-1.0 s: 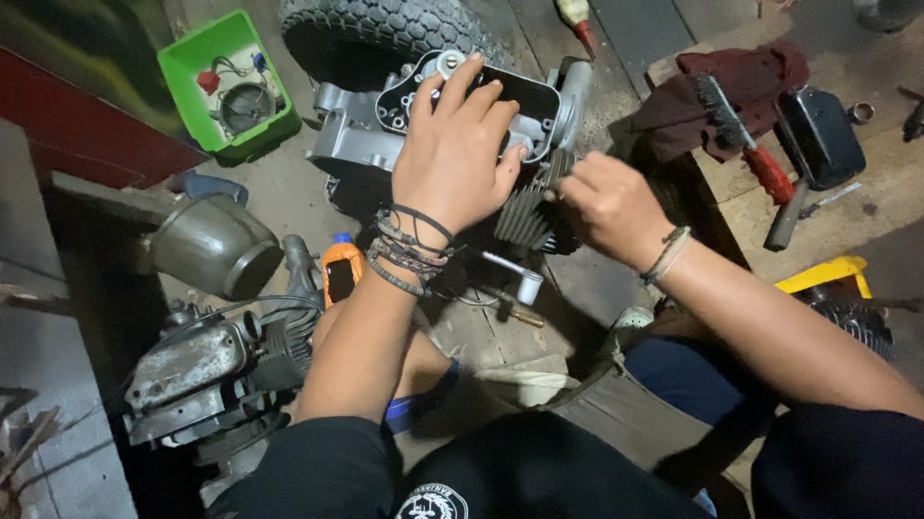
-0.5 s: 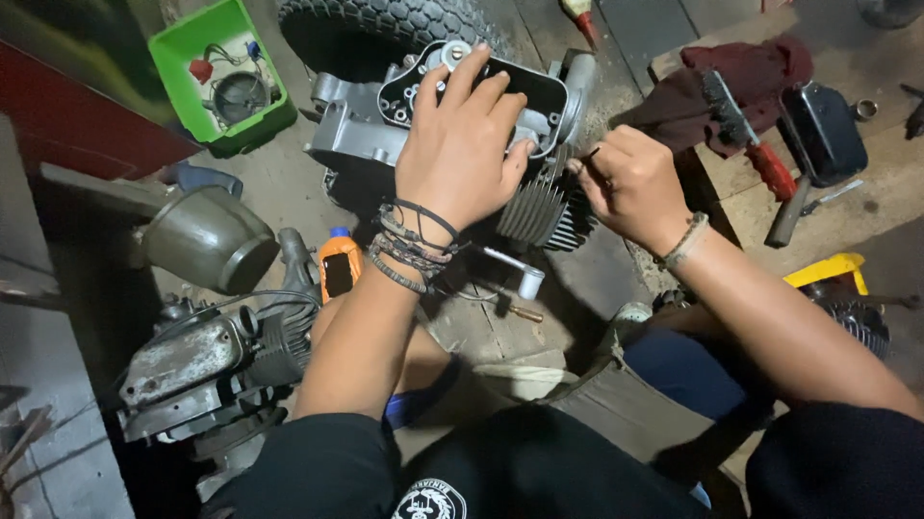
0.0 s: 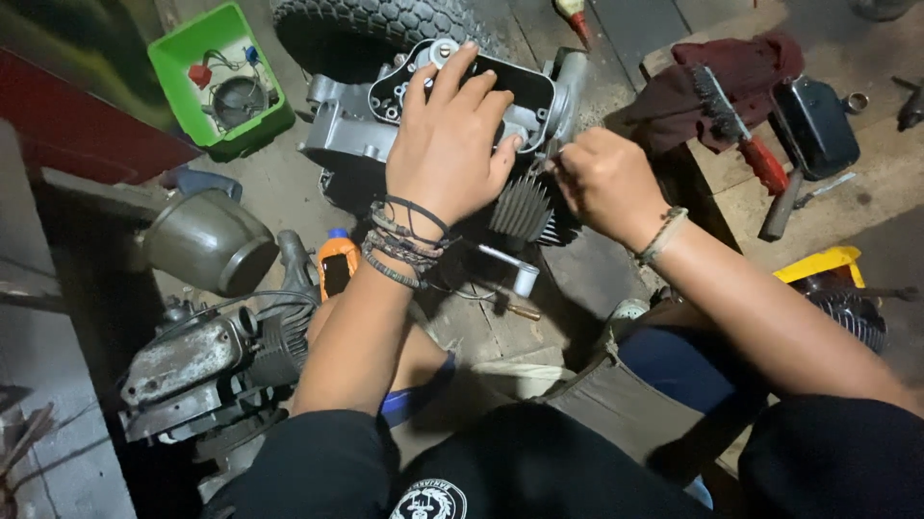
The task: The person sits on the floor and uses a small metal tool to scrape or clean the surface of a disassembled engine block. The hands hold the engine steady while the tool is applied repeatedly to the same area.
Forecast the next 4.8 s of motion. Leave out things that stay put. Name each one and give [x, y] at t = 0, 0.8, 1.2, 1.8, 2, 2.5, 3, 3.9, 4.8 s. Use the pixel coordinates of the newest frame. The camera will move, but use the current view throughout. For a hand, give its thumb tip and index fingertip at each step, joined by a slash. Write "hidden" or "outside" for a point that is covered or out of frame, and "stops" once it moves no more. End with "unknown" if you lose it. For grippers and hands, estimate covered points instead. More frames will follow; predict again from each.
small metal scraping tool: [549, 164] [580, 145] [568, 150] [554, 167] [550, 167] [552, 167] [549, 161] [550, 154] [567, 157]

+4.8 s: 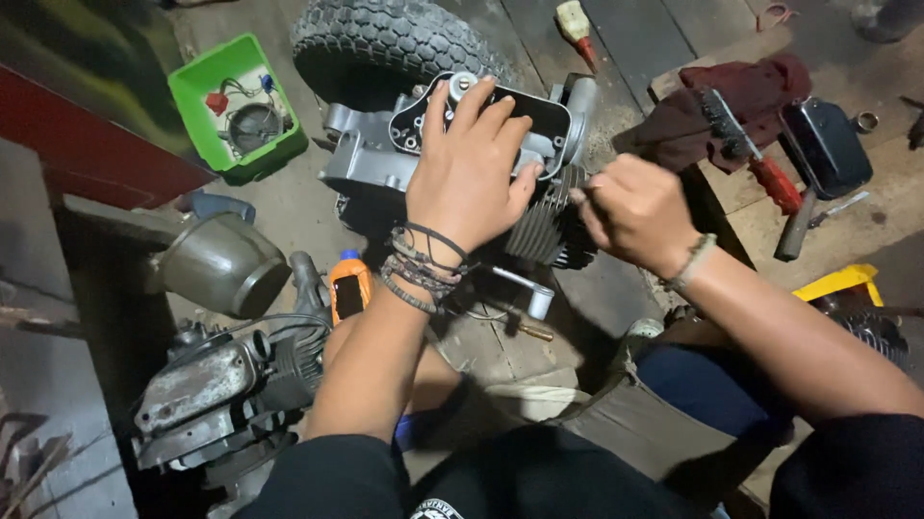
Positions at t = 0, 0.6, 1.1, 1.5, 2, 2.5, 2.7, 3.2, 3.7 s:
small metal scraping tool: [583, 189] [598, 175] [579, 180] [576, 184] [564, 186] [567, 193] [570, 191] [565, 191] [560, 185]
right hand: [576, 190]/[602, 208] [587, 178]/[619, 197] [582, 188]/[602, 198] [583, 186]/[603, 206] [572, 201]/[582, 206] [573, 203]/[588, 214] [575, 200]/[593, 211] [577, 196]/[592, 208] [573, 194]/[582, 197]

